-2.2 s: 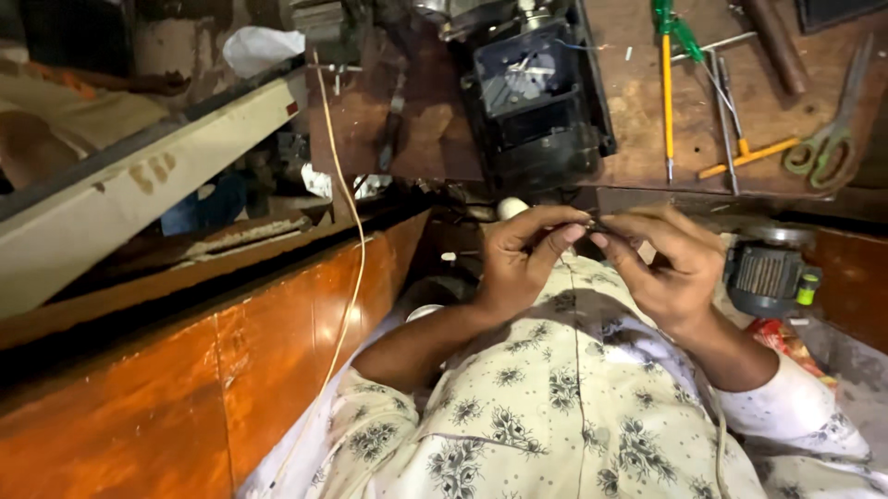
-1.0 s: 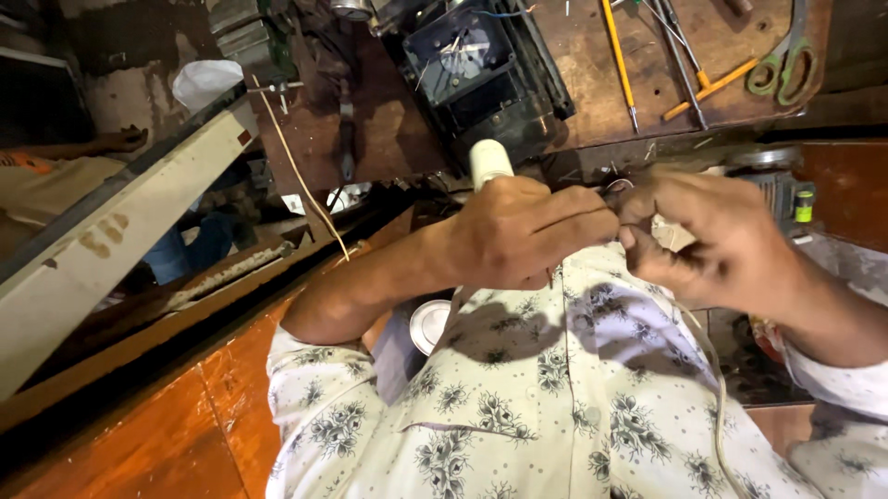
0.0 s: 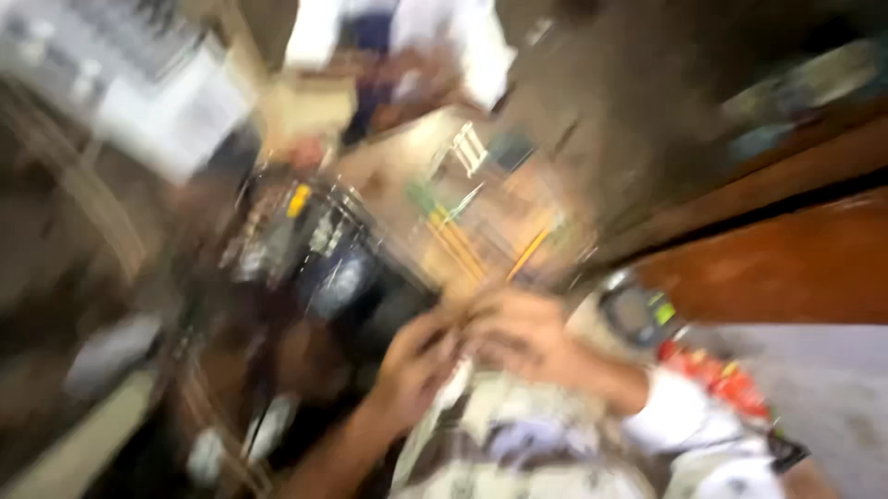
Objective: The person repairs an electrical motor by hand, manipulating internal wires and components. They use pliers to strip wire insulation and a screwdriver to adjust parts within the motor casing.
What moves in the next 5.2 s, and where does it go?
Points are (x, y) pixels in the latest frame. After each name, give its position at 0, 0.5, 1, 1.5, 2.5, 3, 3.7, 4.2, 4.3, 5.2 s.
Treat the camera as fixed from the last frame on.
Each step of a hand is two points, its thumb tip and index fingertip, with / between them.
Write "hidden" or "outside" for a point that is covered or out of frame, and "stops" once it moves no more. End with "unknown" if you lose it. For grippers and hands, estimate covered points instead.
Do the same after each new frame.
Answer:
white cylindrical capacitor with wire leads: (471, 339) (474, 318) (406, 327) (411, 328) (475, 374) (516, 334) (390, 381) (421, 341) (429, 332) (496, 326)
left hand: (449, 338)/(465, 329) (471, 336)/(464, 332) (471, 336)/(455, 324) (473, 339)/(465, 327) (534, 334)/(526, 330) (523, 345)/(514, 339) (459, 357)/(455, 362) (512, 360)/(505, 343) (516, 353)/(508, 340) (562, 331)/(564, 319)
right hand: (480, 347)/(476, 335) (491, 314)/(488, 287) (486, 326)/(472, 305) (494, 339)/(483, 313) (535, 317)/(527, 309) (519, 331)/(515, 320) (487, 350)/(487, 344) (519, 339)/(521, 338) (522, 338)/(521, 338) (567, 320)/(567, 314)

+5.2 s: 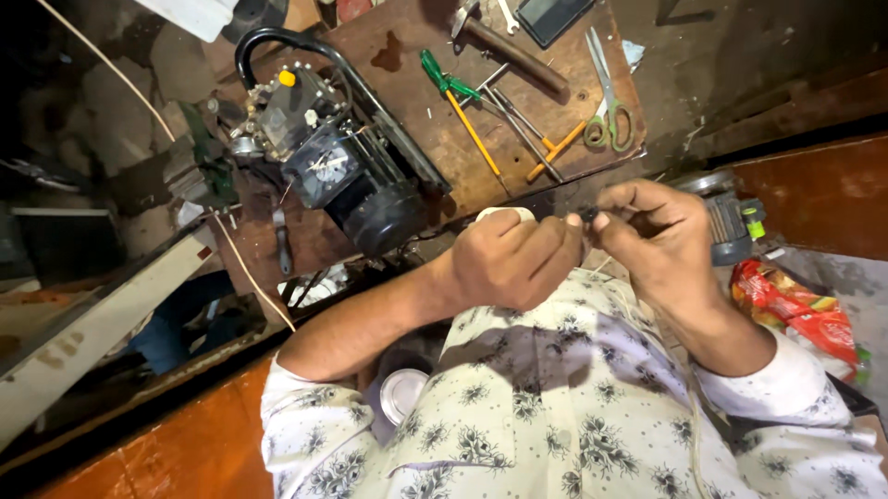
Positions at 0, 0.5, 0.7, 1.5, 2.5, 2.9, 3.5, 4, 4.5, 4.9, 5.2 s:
white cylindrical capacitor with wire leads: (502, 213) (608, 220) (611, 222) hidden (489, 220) (500, 220) (527, 263) (518, 225) (509, 187) (609, 192) (452, 215)
left hand: (570, 232)/(572, 219) (599, 237)/(596, 229) (602, 245)/(596, 228) (587, 215)/(590, 211) (574, 261)/(600, 238) (572, 262)/(579, 251) (536, 248)/(546, 249) (555, 223)/(550, 220) (617, 194)/(616, 189) (595, 212)/(592, 192) (563, 235)/(576, 200)
right hand: (597, 218)/(598, 211) (623, 221)/(615, 215) (633, 222)/(617, 204) (615, 209)/(611, 203) (633, 266)/(620, 226) (615, 247)/(612, 230) (664, 238)/(657, 232) outside outside (639, 195)/(649, 170) (620, 203)/(614, 181)

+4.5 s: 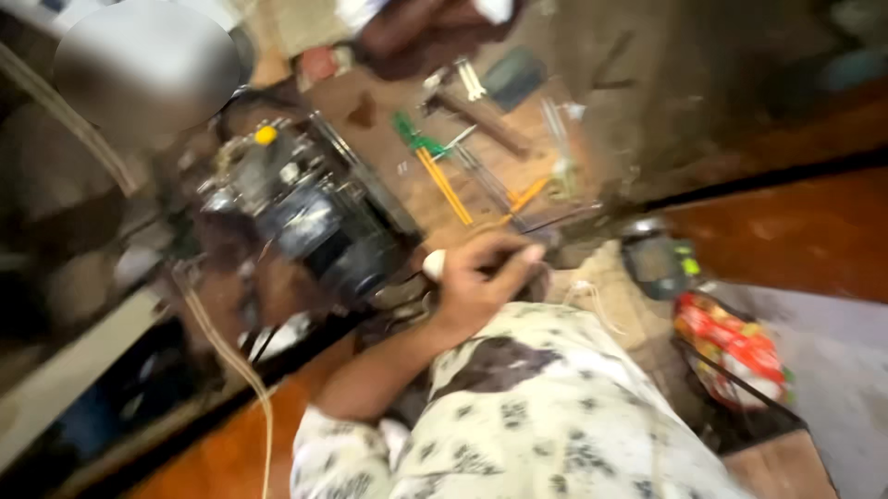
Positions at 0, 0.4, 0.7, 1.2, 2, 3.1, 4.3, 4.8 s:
white cylindrical capacitor with wire leads: (436, 265) (512, 264) (383, 294) (516, 275) (409, 289) (517, 280) (418, 287) (416, 283)
left hand: (525, 263)/(525, 259) (504, 281)/(498, 266) (482, 303)/(486, 273) (505, 293)/(504, 278) (506, 300)/(505, 272) (492, 300)/(499, 273) (481, 285)/(486, 272) (475, 279)/(483, 260)
right hand: (757, 80)/(777, 55) (538, 265)/(539, 245) (523, 272)/(513, 256) (531, 275)/(527, 262) (550, 298)/(537, 269) (529, 283)/(531, 254) (529, 286)/(517, 259) (515, 294)/(516, 266)

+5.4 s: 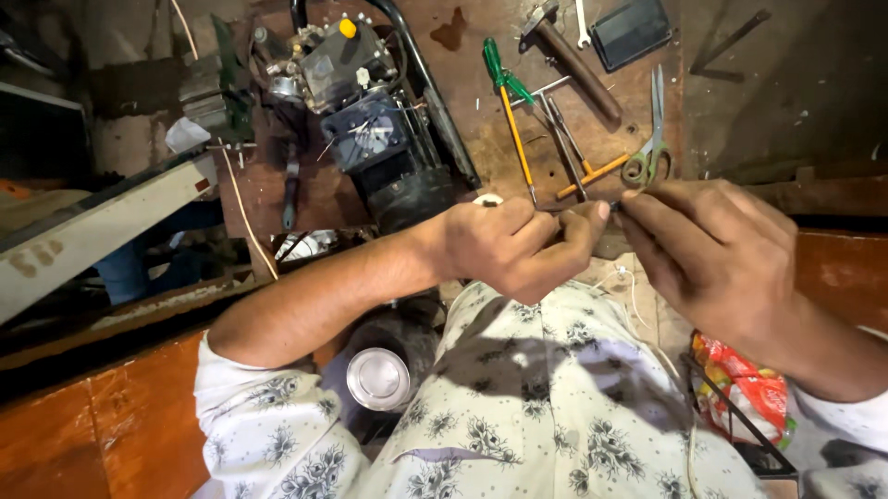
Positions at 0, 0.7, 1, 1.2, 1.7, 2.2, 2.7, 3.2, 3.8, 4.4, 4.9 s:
white cylindrical capacitor with wire leads: (487, 202) (477, 269) (504, 253) (552, 207) (565, 240) (561, 250) (501, 279) (492, 291) (512, 286) (523, 264) (526, 270)
green-handled scissors: (655, 139) (646, 132) (645, 152) (636, 177) (633, 293) (629, 197) (591, 300) (565, 271) (566, 265) (563, 269) (566, 278)
left hand: (573, 221)/(598, 201) (500, 208)/(502, 203) (511, 224)/(514, 216) (539, 220)/(542, 212) (545, 245)/(559, 237) (549, 255)/(550, 242) (512, 250)/(516, 234) (501, 257)/(511, 243) (495, 261)/(502, 238) (503, 269)/(513, 254) (517, 279)/(513, 269)
right hand: (626, 218)/(631, 192) (612, 173)/(636, 151) (630, 180)/(650, 163) (618, 232)/(638, 173) (585, 316)/(649, 214) (576, 256)/(620, 180) (563, 338)/(574, 239) (559, 337)/(570, 240) (552, 336)/(578, 233) (546, 347)/(573, 237) (555, 335)/(571, 240)

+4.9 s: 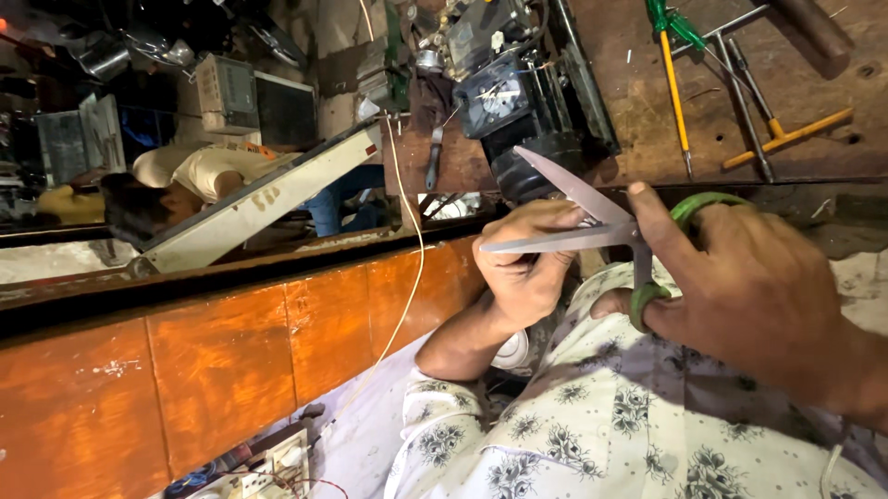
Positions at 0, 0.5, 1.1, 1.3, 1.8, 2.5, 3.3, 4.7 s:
white cylindrical capacitor with wire leads: (588, 222) (581, 243) (589, 229) (588, 228) (591, 208) (584, 208) (577, 257) (590, 259)
green-handled scissors: (631, 231) (635, 225) (630, 230) (624, 231) (612, 242) (615, 242) (829, 109) (725, 141)
left hand: (578, 231)/(573, 220) (580, 227)/(582, 216) (572, 231)/(575, 222) (570, 229)/(572, 216) (555, 228)/(561, 231) (551, 236)/(567, 229) (574, 239)/(575, 224) (609, 247)/(612, 234)
right hand: (622, 294)/(640, 191) (629, 296)/(653, 202) (633, 301)/(640, 192) (618, 294)/(632, 187) (628, 288)/(621, 196) (610, 290)/(633, 195) (812, 153)/(840, 132) (630, 253)/(619, 245)

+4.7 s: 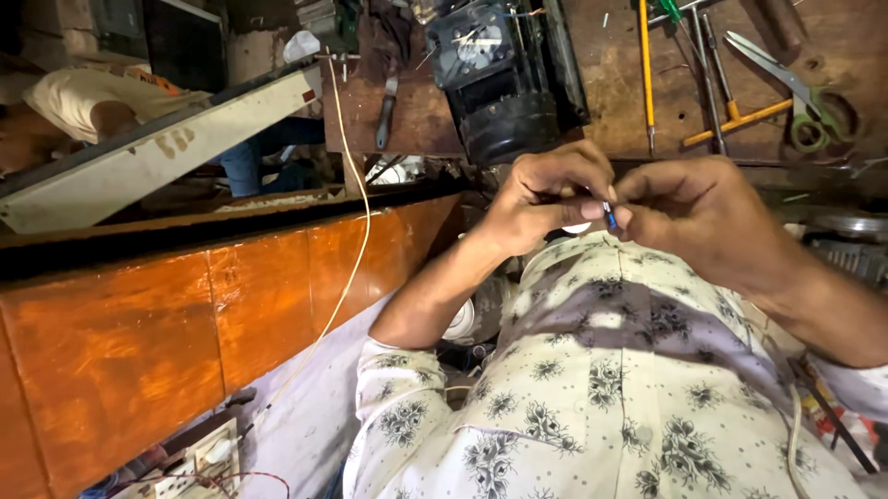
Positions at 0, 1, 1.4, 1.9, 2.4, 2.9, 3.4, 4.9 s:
white cylindrical capacitor with wire leads: (579, 225) (593, 199) (620, 196) (617, 210) (614, 198) (594, 214) (595, 205) (557, 229)
left hand: (600, 213)/(606, 199) (614, 206)/(625, 181) (611, 205)/(626, 174) (605, 202)/(613, 189) (605, 213)/(609, 169) (609, 225)/(614, 193) (594, 216)/(593, 164) (578, 204)/(578, 193)
right hand: (621, 220)/(607, 212) (635, 208)/(630, 194) (633, 206)/(637, 183) (628, 198)/(639, 187) (628, 197)/(639, 180) (625, 201)/(639, 194) (616, 212)/(629, 186) (655, 185)/(651, 175)

